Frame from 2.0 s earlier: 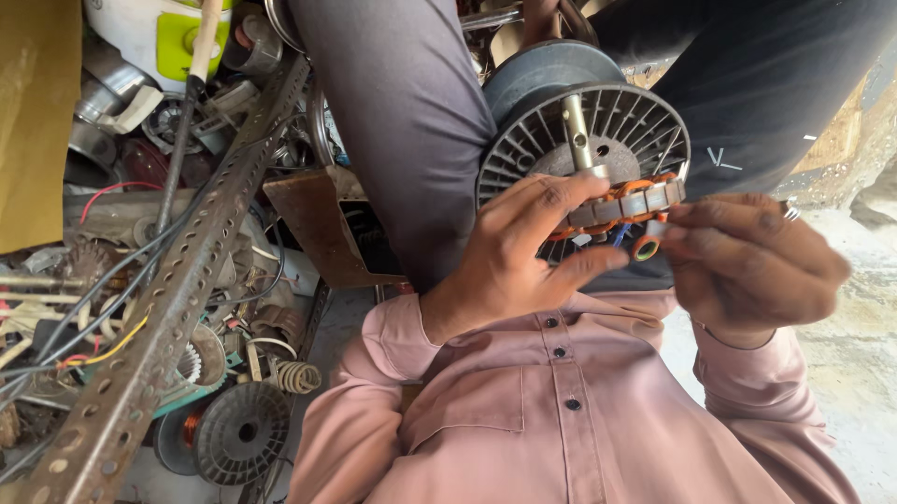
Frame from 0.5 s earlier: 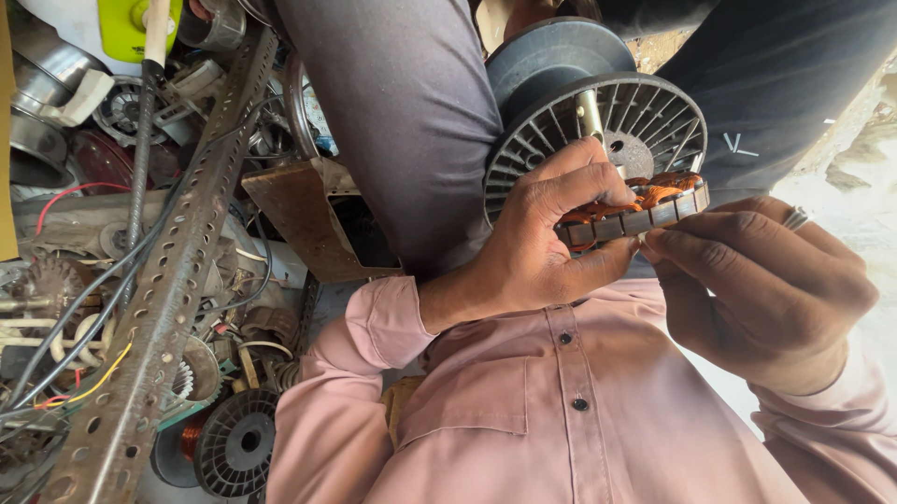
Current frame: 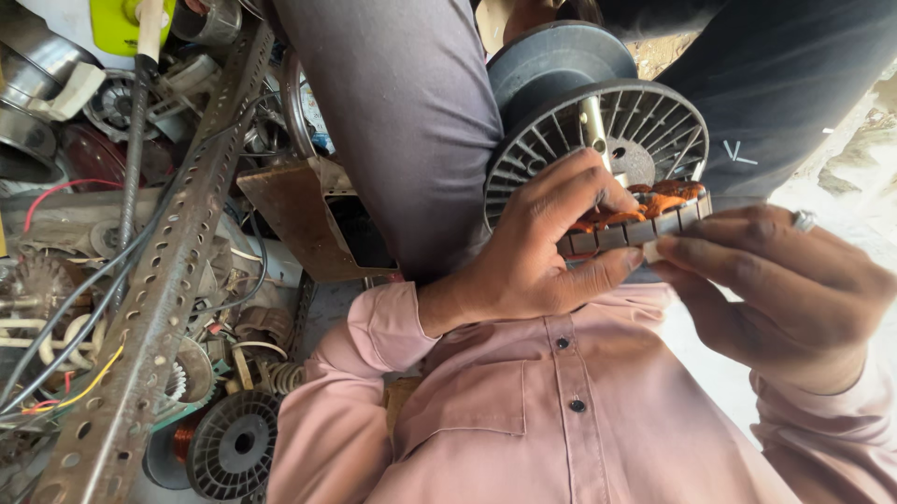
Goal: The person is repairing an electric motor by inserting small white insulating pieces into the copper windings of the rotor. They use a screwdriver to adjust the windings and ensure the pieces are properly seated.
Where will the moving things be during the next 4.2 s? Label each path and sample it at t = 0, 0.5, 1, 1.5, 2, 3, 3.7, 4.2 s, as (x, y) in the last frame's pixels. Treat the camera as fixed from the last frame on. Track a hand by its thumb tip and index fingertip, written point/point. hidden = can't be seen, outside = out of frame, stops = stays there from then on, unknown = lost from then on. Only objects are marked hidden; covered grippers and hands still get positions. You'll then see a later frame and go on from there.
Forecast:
copper-wound motor rotor with shaft: (626, 220) (635, 210) (618, 209) (611, 207) (611, 204) (654, 253) stops
small white insulating piece: hidden hidden hidden hidden hidden (555, 323) (616, 305) (628, 334)
left hand: (637, 257)/(627, 212) (643, 266)/(627, 209) (633, 239)/(629, 192) (618, 224)/(622, 189) (621, 224)/(622, 190) (565, 326)/(557, 313) (614, 330)/(604, 318) (632, 351)/(625, 339)
right hand: (664, 240)/(671, 234) (663, 230)/(663, 228) (659, 272)/(689, 243) (643, 259)/(677, 246) (657, 255)/(723, 235) (627, 265)/(608, 255) (622, 295)/(619, 283) (649, 322)/(639, 314)

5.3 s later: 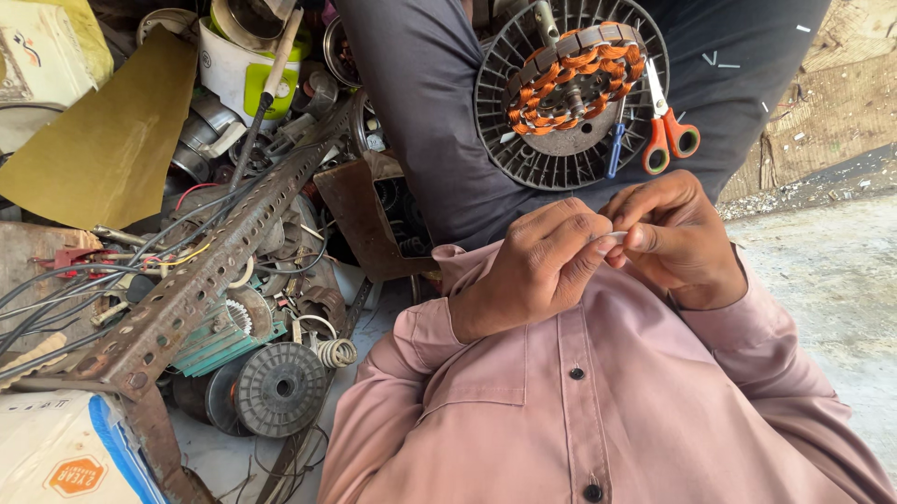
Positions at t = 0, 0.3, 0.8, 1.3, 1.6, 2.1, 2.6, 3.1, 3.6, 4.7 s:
copper-wound motor rotor with shaft: (575, 80) (575, 80) (575, 80) (575, 80) (575, 80) (575, 80) (575, 80) (575, 80) (575, 80) (538, 65)
small white insulating piece: (615, 237) (615, 241) (610, 238) (608, 241) (600, 228) (598, 221) (610, 222) (607, 221) hidden (568, 85)
left hand: (614, 238)/(606, 234) (610, 246)/(605, 237) (615, 248)/(603, 236) (609, 247)/(601, 237) (595, 222)/(595, 216) (599, 225)/(589, 215) (604, 212)/(600, 214) (607, 222)/(600, 214) (557, 155)/(551, 140) (521, 81)/(525, 59)
right hand: (638, 238)/(625, 226) (629, 246)/(621, 240) (622, 245)/(619, 241) (611, 230)/(609, 235) (592, 233)/(594, 220) (610, 221)/(615, 204) (617, 226)/(615, 213) (616, 214)/(615, 209) (602, 161)/(603, 152) (581, 84)/(577, 73)

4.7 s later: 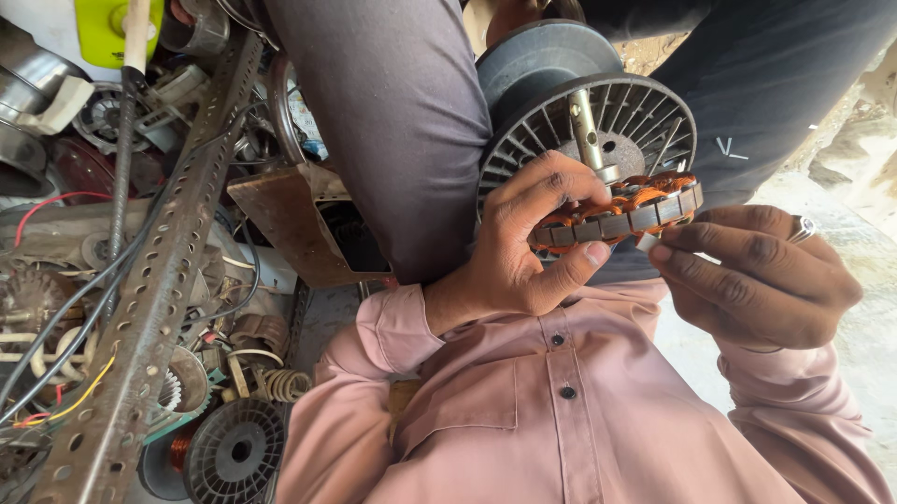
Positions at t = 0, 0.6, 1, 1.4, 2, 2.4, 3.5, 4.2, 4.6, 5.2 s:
left hand: (601, 244)/(602, 201) (607, 241)/(606, 203) (620, 235)/(618, 203) (619, 240)/(620, 210) (618, 243)/(614, 213) (611, 237)/(612, 206) (616, 252)/(614, 200) (635, 228)/(625, 202) (631, 223)/(617, 201) (679, 250)/(694, 167)
right hand: (659, 239)/(666, 244) (651, 229)/(658, 233) (647, 226)/(658, 223) (654, 231)/(657, 224) (653, 226)/(650, 225) (655, 230)/(655, 224) (645, 232)/(658, 219) (664, 278)/(729, 231) (664, 267)/(717, 230) (707, 234)/(717, 177)

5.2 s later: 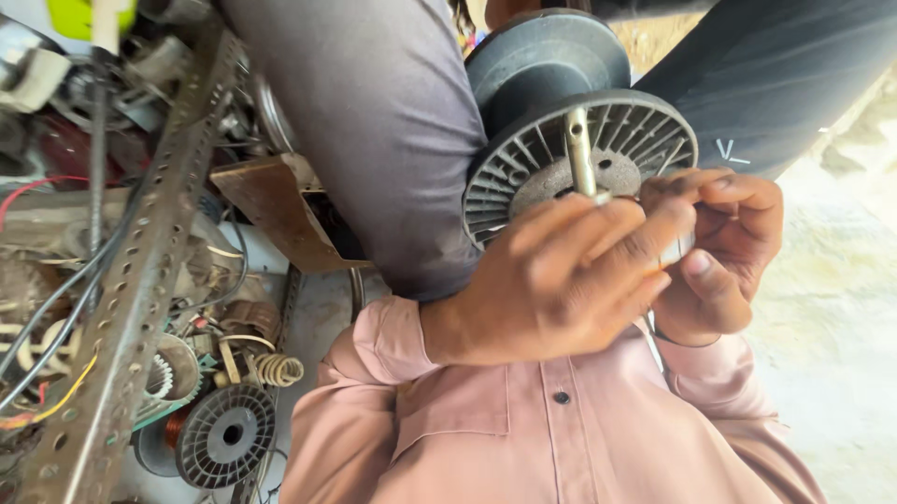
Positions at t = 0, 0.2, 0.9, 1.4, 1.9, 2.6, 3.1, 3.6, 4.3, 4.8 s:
copper-wound motor rotor with shaft: (624, 224) (647, 236) stops
small white insulating piece: hidden hidden hidden (584, 357) (610, 351) (617, 353) (620, 370) stops
left hand: (666, 281)/(688, 202) (602, 334)/(579, 284) (534, 262)/(543, 244) (585, 371)/(579, 366) (608, 374)/(602, 361) (616, 376)/(611, 363) (623, 389)/(622, 380) (624, 388)/(618, 375) (621, 390)/(613, 376) (630, 388)/(620, 376)
right hand: (701, 259)/(719, 195) (730, 284)/(784, 253) (587, 320)/(587, 312) (583, 345)/(590, 335) (633, 339)/(624, 325) (634, 342)/(629, 330) (636, 362)/(629, 353) (614, 359)/(622, 346) (630, 362)/(639, 350) (636, 361)/(633, 344)

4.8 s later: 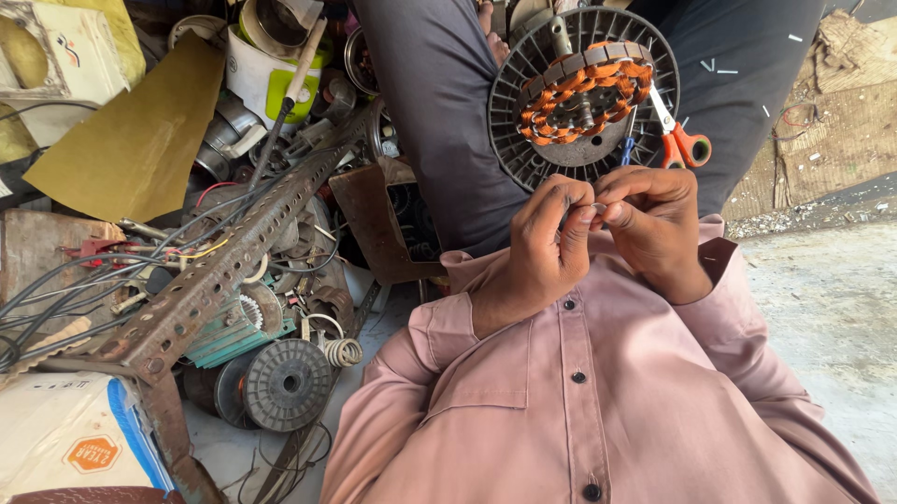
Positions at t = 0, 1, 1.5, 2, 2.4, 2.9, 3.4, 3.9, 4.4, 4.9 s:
copper-wound motor rotor with shaft: (584, 94) (585, 64) (584, 83) (577, 80) (571, 81) (569, 78) (529, 47) (556, 66) (554, 86) (551, 66)
small white insulating piece: (596, 209) (630, 87) (590, 74) (577, 79) (558, 66) (553, 64) (548, 63) hidden hidden hidden
left hand: (591, 199)/(587, 205) (577, 98)/(553, 65) (572, 114)/(563, 88) (567, 109)/(562, 84) (565, 112)/(562, 92) (556, 119)/(557, 86) (538, 63)/outside (556, 73)/outside (546, 79)/outside (551, 77)/(534, 0)
right hand: (612, 210)/(608, 198) (643, 72)/(646, 71) (592, 82)/(599, 69) (588, 77)/(589, 65) (571, 66)/(566, 49) (565, 65)/(556, 46) (561, 61)/(555, 38) (581, 94)/(604, 64) (590, 119)/(635, 67) (572, 95)/(639, 14)

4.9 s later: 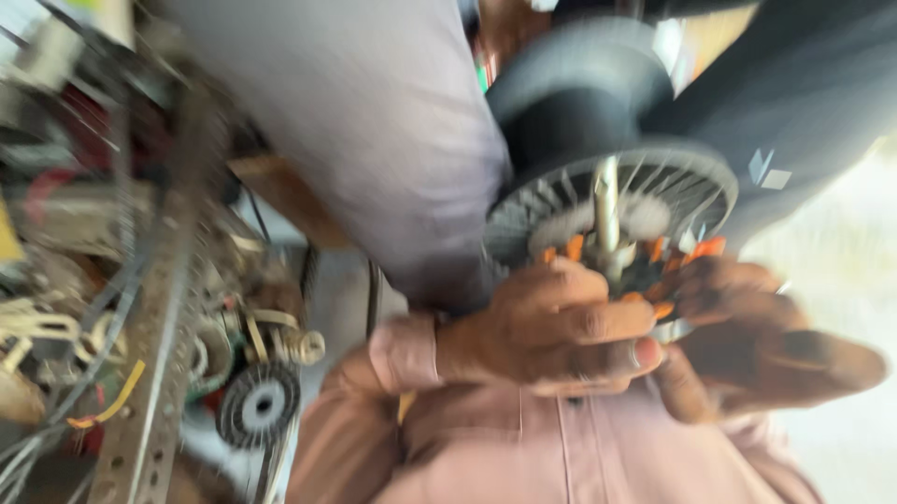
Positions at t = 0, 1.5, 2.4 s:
copper-wound motor rotor with shaft: (624, 273) (636, 368) (641, 365)
left hand: (630, 339)/(657, 350) (633, 379)/(619, 358) (640, 370)/(627, 362)
right hand: (645, 339)/(776, 328) outside outside

